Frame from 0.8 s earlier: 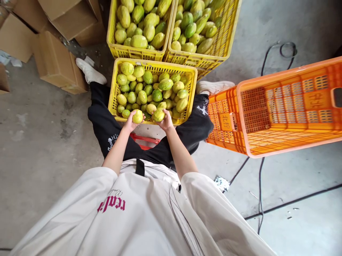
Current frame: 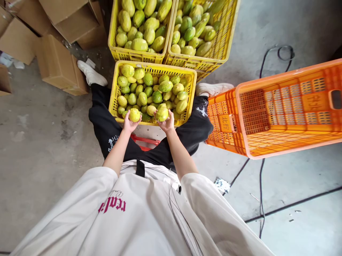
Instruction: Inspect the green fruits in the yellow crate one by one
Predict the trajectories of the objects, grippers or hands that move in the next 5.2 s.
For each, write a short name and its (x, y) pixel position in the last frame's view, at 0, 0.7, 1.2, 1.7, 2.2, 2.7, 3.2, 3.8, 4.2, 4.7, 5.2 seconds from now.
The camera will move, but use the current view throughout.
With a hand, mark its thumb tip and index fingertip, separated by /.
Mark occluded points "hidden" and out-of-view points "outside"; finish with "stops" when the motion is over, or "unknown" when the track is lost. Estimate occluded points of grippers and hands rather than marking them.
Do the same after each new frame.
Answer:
left hand: (129, 110)/(136, 110) (130, 112)/(137, 109) (133, 111)/(137, 111) (131, 111)/(138, 109) (135, 112)/(139, 111) (132, 111)/(138, 110) (137, 113)/(141, 113) (134, 112)/(139, 110) (136, 113)/(140, 113) (133, 112)/(140, 110) (136, 112)/(140, 111)

